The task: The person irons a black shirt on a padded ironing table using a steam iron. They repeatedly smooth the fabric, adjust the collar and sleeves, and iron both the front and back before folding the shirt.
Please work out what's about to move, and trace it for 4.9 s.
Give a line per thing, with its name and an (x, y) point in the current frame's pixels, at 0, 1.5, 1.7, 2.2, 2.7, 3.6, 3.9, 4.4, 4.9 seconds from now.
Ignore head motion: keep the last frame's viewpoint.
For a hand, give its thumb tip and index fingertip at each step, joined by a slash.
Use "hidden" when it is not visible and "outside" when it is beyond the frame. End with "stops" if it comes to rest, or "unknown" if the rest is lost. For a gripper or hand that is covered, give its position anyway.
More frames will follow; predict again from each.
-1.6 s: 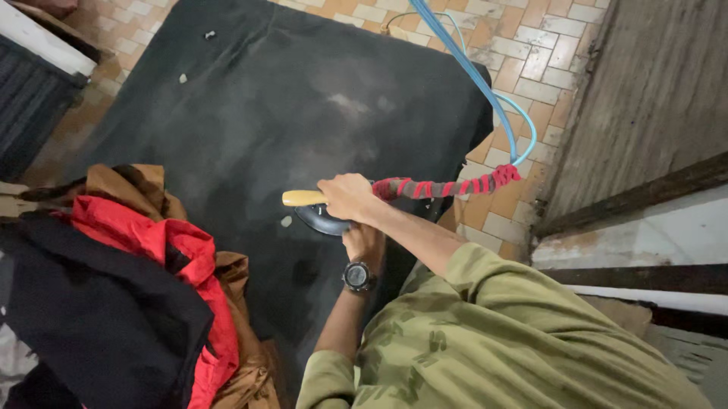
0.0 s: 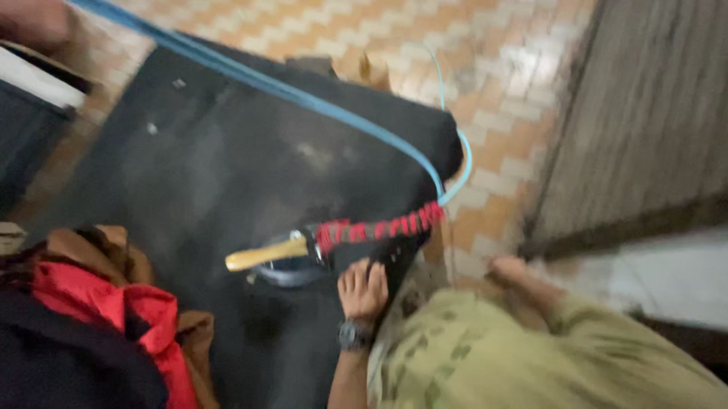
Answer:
yellowish plastic jug: (370, 75) (370, 75) (370, 75) (370, 75) (364, 74) (384, 117) (397, 140) (412, 129) hidden
left hand: (379, 268)/(376, 264) (358, 280)/(362, 289) (383, 274)/(373, 294) (487, 73)/(485, 76) (374, 102)/(341, 118) (371, 92)/(338, 97) (372, 92)/(336, 97) (360, 89)/(329, 97) outside
right hand: (482, 278)/(487, 270) (551, 117)/(548, 113) (515, 49)/(513, 44) (400, 54)/(390, 49) (358, 65)/(353, 57) (390, 104)/(380, 103) (401, 137)/(390, 141) (413, 119)/(395, 117) (473, 117)/(463, 109)

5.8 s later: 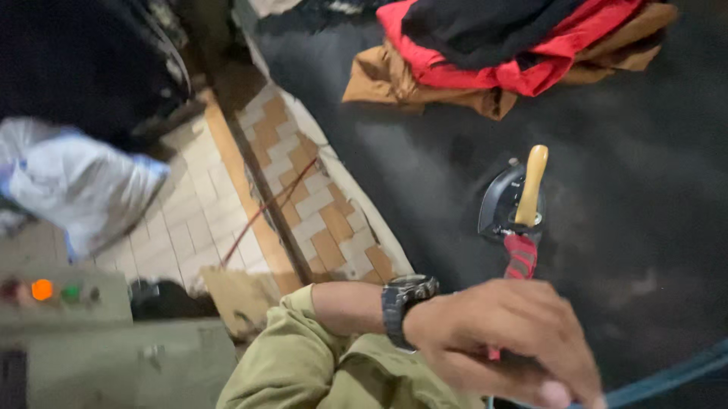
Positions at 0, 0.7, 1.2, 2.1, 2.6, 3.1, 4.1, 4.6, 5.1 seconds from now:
steam iron with wooden handle: (512, 199) (538, 239) (558, 275) (548, 242) (546, 237) (545, 236) (541, 228) stops
left hand: (551, 394)/(566, 388) (520, 286)/(518, 280) (537, 307)/(546, 304) (537, 296)/(532, 295) (532, 282)/(525, 282) (545, 283)/(539, 281) (541, 281)/(539, 280) (545, 281)/(548, 278) (546, 285)/(548, 273)
right hand: (466, 254)/(479, 248) (528, 214)/(545, 223) (572, 248)/(592, 265) (539, 225)/(553, 250) (536, 217)/(556, 245) (537, 211)/(554, 238) (535, 205)/(554, 226) stops

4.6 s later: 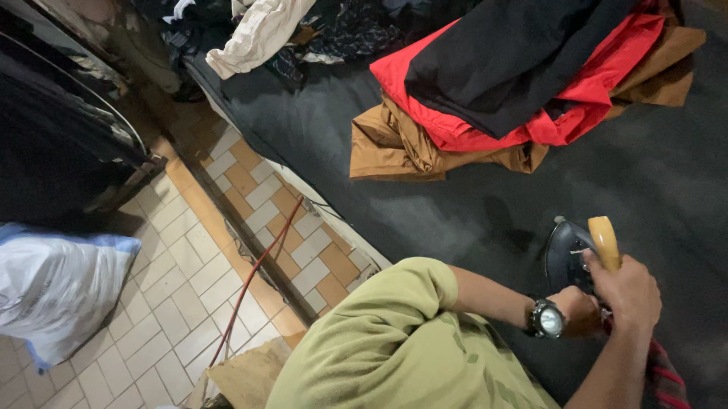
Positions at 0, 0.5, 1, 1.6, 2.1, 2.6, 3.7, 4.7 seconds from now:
steam iron with wooden handle: (579, 261) (579, 262) (717, 302) outside (649, 285) (609, 284) (606, 267) (700, 334)
left hand: (598, 322)/(598, 316) (604, 331)/(603, 317) (514, 277)/(506, 271) (515, 269)/(509, 267) (611, 352)/(624, 336) (579, 335)/(577, 324) (613, 338)/(622, 332) (403, 182)/(396, 175)
right hand: (584, 254)/(607, 270) (583, 255)/(607, 274) outside outside (653, 292)/(668, 303) (612, 275)/(619, 286) (609, 261)/(633, 279) (720, 328)/outside

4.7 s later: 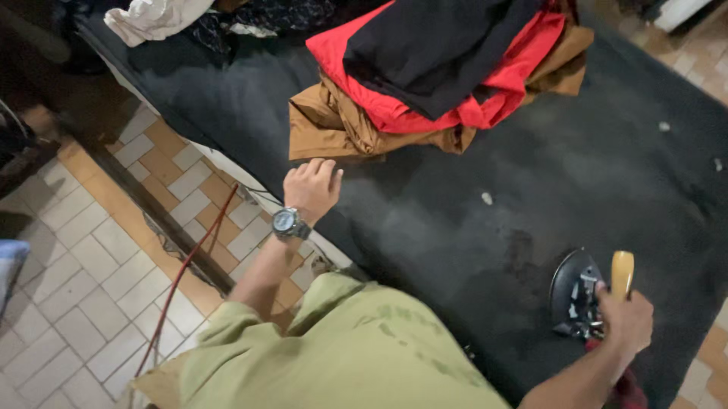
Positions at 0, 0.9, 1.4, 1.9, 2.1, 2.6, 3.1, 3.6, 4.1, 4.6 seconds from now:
black shirt with shiny lining: (435, 51) (456, 45) (455, 55) outside outside outside outside (432, 214) (426, 214) (405, 227)
red jacket with snap buttons: (421, 117) (431, 147) (411, 126) (328, 14) outside outside stops
brown garment: (341, 127) (362, 151) (364, 159) (269, 75) (219, 31) (181, 49) stops
left hand: (339, 171)/(332, 164) (360, 61)/(363, 59) (370, 73)/(375, 77) unknown
right hand: (599, 286)/(622, 292) (414, 247)/(422, 253) unknown

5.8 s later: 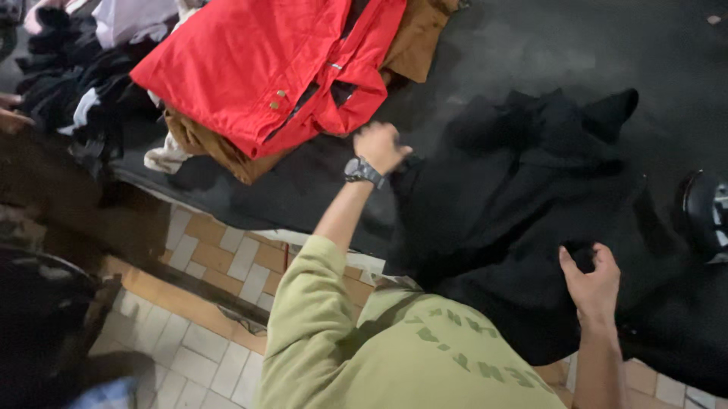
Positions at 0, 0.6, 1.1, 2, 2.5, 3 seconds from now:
black shirt with shiny lining: (518, 216) (517, 208) (521, 222) (511, 213) (433, 203) (421, 221)
red jacket with snap buttons: (273, 68) (272, 50) (224, 8) (297, 29) stops
brown garment: (227, 153) (227, 153) (268, 94) (257, 107) stops
left hand: (407, 152)/(393, 139) (363, 85)/(366, 54) outside (431, 149)/(432, 135) (262, 216)/(261, 200) (456, 305)/(455, 269)
right hand: (562, 248)/(577, 243) (561, 268)/(574, 272) (560, 273)/(574, 282) (606, 223)/(610, 226) (485, 328)/(483, 325) (456, 348)/(458, 341)

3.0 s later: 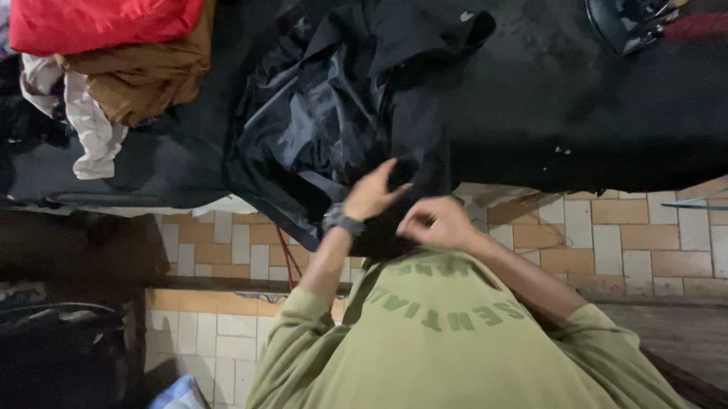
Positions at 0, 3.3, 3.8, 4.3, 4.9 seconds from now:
black shirt with shiny lining: (341, 125) (525, 221) (447, 194) (409, 75) (384, 102)
right hand: (411, 225)/(412, 219) outside outside unknown

